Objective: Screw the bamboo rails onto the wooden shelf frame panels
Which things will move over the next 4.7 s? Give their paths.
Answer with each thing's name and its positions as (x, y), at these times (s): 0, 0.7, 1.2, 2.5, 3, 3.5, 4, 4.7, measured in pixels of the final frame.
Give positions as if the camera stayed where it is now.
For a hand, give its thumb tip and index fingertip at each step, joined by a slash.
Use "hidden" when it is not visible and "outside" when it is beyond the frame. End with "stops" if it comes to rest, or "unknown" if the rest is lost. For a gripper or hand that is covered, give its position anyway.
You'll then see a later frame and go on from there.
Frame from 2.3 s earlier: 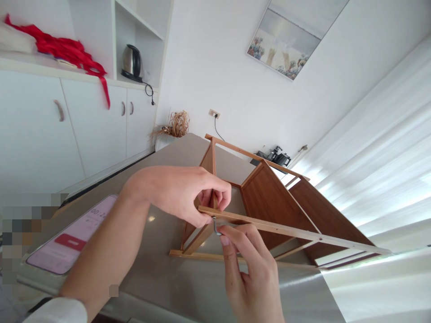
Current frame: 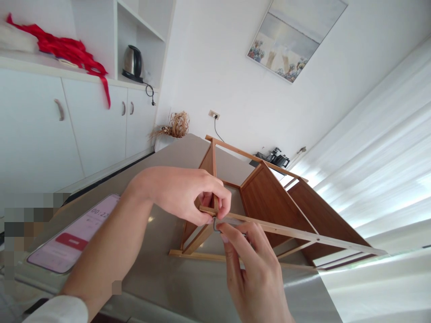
right hand: (231, 240)/(217, 226) (236, 239)/(221, 235) (232, 233)/(223, 240) (229, 239)/(218, 230) (234, 238)/(220, 229) (232, 232)/(227, 241) (229, 227)/(226, 243) (229, 235)/(223, 227)

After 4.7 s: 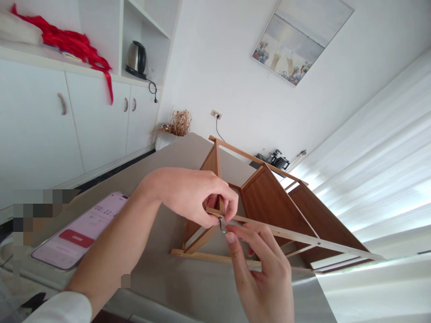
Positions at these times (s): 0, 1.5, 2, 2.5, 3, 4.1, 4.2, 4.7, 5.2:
metal L-shaped hex key: (223, 230) (221, 228) (221, 227) (222, 229) (222, 232) (221, 223) (234, 223) (236, 225) (221, 227)
right hand: (234, 237)/(228, 229) (244, 240)/(222, 227) (239, 234)/(226, 233) (233, 238)/(227, 234) (237, 242)/(225, 230) (240, 243)/(220, 232) (239, 243)/(218, 234) (246, 244)/(224, 245) (249, 240)/(222, 228)

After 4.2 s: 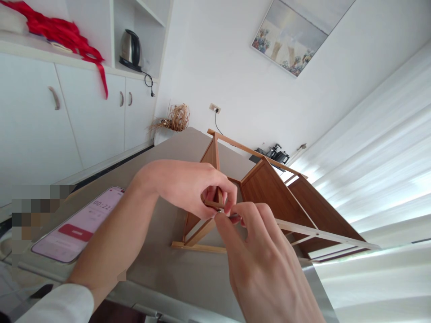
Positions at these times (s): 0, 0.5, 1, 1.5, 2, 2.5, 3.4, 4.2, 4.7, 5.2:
metal L-shaped hex key: (233, 215) (235, 217) (220, 219) (219, 219) (219, 219) (219, 220) (221, 223) (226, 223) (222, 221) (221, 220)
right hand: (238, 234)/(216, 226) (245, 236)/(223, 237) (249, 231)/(221, 220) (248, 234)/(220, 220) (243, 229)/(219, 219) (236, 226)/(224, 217) (231, 232)/(222, 221) (238, 236)/(227, 225) (237, 231)/(224, 218) (241, 234)/(224, 217)

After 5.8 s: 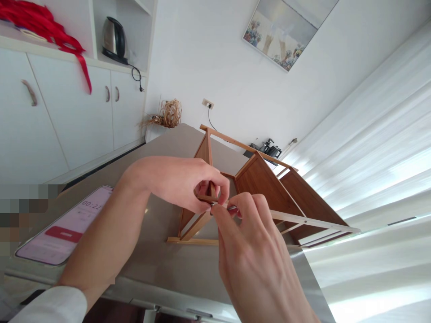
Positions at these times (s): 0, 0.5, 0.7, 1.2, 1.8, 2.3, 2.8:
metal L-shaped hex key: (230, 209) (226, 210) (229, 205) (215, 213) (212, 214) (211, 213) (213, 217)
left hand: (207, 208)/(216, 207) (206, 211)/(217, 208) (206, 209)/(215, 206) (204, 208)/(216, 206) (205, 209)/(214, 197) (205, 209)/(212, 197) (205, 207)/(210, 197)

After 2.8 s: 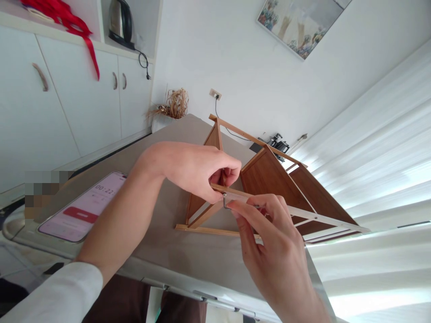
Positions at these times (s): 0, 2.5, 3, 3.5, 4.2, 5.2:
left hand: (218, 196)/(222, 187) (218, 204)/(218, 195) (215, 209)/(213, 197) (217, 207)/(216, 196) (220, 211)/(220, 192) (222, 207)/(222, 193)

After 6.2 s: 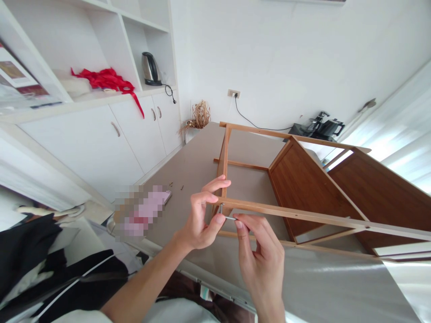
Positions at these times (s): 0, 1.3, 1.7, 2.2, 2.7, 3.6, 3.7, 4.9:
right hand: (240, 226)/(232, 221) (249, 224)/(240, 218) (247, 226)/(239, 219) (245, 222)/(238, 218) (245, 222)/(239, 219) (239, 215)/(229, 207) (239, 213)/(234, 206) (240, 218)/(237, 215)

